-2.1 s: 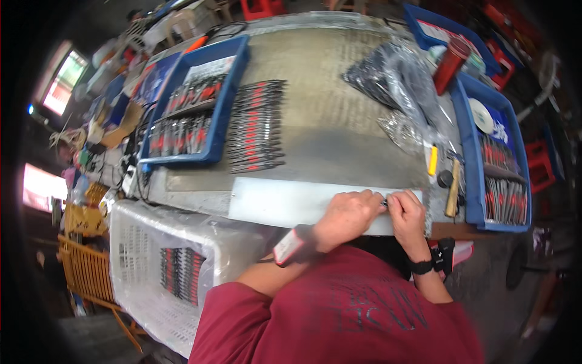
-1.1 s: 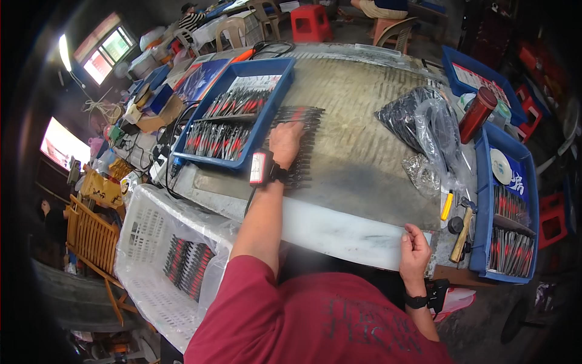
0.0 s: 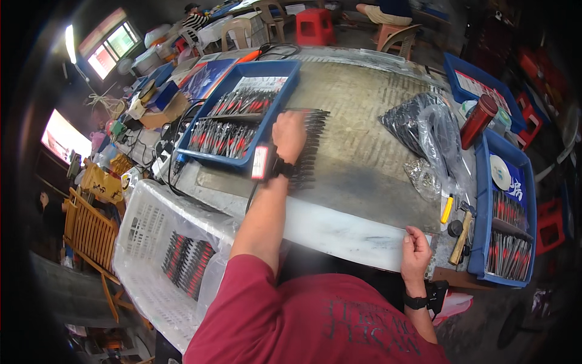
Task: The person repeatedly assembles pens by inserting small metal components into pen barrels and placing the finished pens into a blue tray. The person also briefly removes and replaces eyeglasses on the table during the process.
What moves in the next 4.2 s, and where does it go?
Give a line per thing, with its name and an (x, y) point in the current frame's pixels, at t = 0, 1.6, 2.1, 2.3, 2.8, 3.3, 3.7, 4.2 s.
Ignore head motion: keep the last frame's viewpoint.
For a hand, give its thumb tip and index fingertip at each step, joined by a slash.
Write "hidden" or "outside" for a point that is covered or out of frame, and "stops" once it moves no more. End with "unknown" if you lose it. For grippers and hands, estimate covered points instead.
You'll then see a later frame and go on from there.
metal compass leg with red grip: hidden hidden (314, 115) (384, 172) (422, 225) (428, 233) (407, 242) (403, 244)
left hand: (301, 119)/(301, 118) (240, 133)/(238, 134) (294, 104)/(289, 109) (365, 154)/(360, 155) (419, 215)/(423, 211) (427, 229)/(429, 226) (411, 237)/(409, 239) (406, 240)/(405, 240)
right hand: (406, 239)/(407, 230) (411, 237)/(410, 229) (406, 236)/(406, 229) (419, 227)/(421, 216) (425, 240)/(418, 237) (490, 241)/(492, 234) (486, 255)/(484, 254) (484, 253)/(484, 251)

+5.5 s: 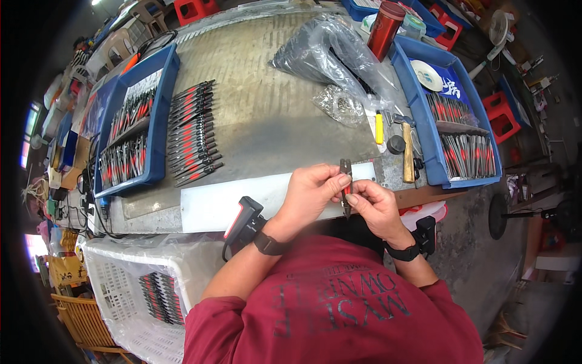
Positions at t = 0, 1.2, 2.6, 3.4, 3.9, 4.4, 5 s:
metal compass leg with red grip: (344, 187) (339, 192) (332, 195) (343, 185) (342, 168) (331, 175) (330, 178)
second metal compass leg with red grip: (348, 187) (344, 192) (336, 195) (345, 187) (344, 171) (332, 178) (331, 181)
left hand: (347, 177)/(349, 181) (343, 171)/(342, 183) (339, 181)/(332, 187) (346, 193)/(342, 193) (343, 176)/(339, 167) (327, 182)/(323, 178) (329, 185)/(323, 179)
right hand: (349, 197)/(344, 193) (343, 192)/(336, 193) (356, 170)/(354, 175) (350, 176)/(355, 180) (349, 153)/(352, 166) (370, 97)/(370, 93) (359, 101)/(365, 95)

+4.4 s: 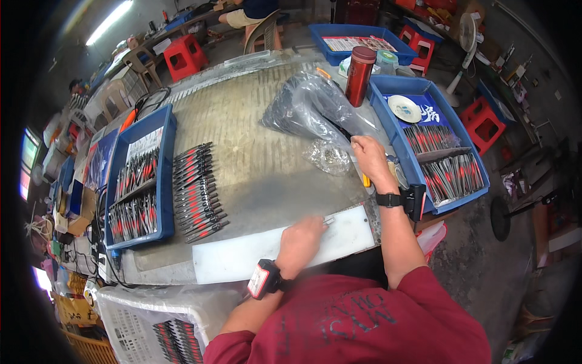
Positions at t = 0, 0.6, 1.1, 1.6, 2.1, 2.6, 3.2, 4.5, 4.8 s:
metal compass leg with red grip: (326, 221) (326, 224) (326, 221) (326, 219) (331, 225) (331, 230) (331, 234) hidden hidden
second metal compass leg with red grip: (328, 224) (328, 227) (328, 224) (328, 221) (333, 228) (333, 233) (333, 236) hidden hidden
black plastic compass head: hidden hidden (353, 140) (356, 179) (354, 213) (348, 223) (345, 228) (345, 234) (345, 233)
left hand: (324, 228)/(319, 225) (326, 230)/(320, 226) (325, 229)/(320, 226) (324, 228)/(322, 220) (329, 234)/(324, 228) (329, 237)/(324, 233) (331, 242)/(326, 235) (334, 243)/(332, 232) (333, 243)/(332, 233)
right hand: (354, 144)/(354, 138) (345, 147)/(350, 140) (349, 143)/(354, 140) (353, 182)/(347, 177) (358, 212)/(354, 203) (354, 219)/(350, 212) (352, 229)/(348, 224) (351, 235)/(349, 226) (350, 234)/(348, 226)

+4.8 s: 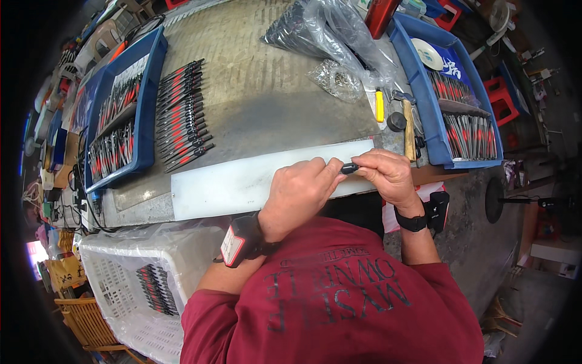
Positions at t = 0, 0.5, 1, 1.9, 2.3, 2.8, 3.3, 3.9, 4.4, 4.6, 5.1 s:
black plastic compass head: (350, 168) (350, 167) (349, 165) (334, 160) stops
left hand: (335, 178)/(336, 166) (335, 177)/(336, 165) (336, 175)/(336, 163) (324, 168)/(319, 163) stops

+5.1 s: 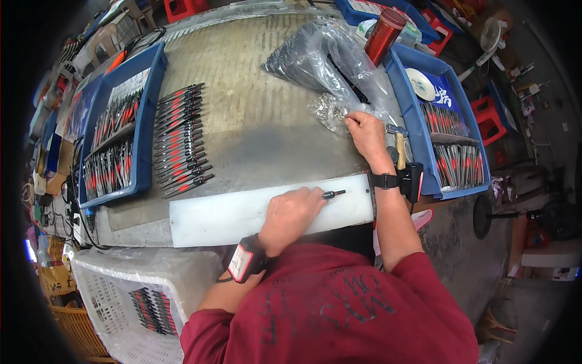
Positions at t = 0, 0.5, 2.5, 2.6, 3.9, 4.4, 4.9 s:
right hand: (346, 119)/(347, 115) (342, 118)/(344, 117) (337, 194)/(340, 190) (337, 194)/(340, 189) (339, 180)/(334, 187) (334, 184)/(334, 188) (337, 185)/(339, 191)

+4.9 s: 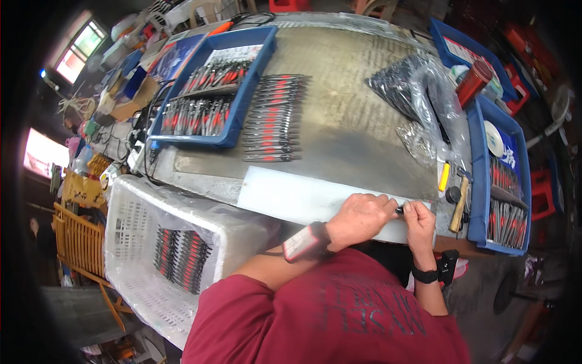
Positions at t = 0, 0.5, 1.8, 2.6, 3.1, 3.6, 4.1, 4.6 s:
black plastic compass head: (400, 210) (403, 211) (331, 107) hidden hidden hidden hidden hidden
left hand: (393, 215)/(388, 209) (396, 215)/(390, 210) (325, 117)/(323, 107) (282, 108)/(283, 102) (284, 100)/(280, 94) (444, 317)/(431, 303) outside outside
right hand: (404, 205)/(403, 211) (405, 205)/(406, 211) (401, 206)/(407, 189) (402, 206)/(406, 193) (401, 206)/(405, 194) (400, 206)/(403, 196) (403, 205)/(407, 193) (405, 205)/(408, 192)

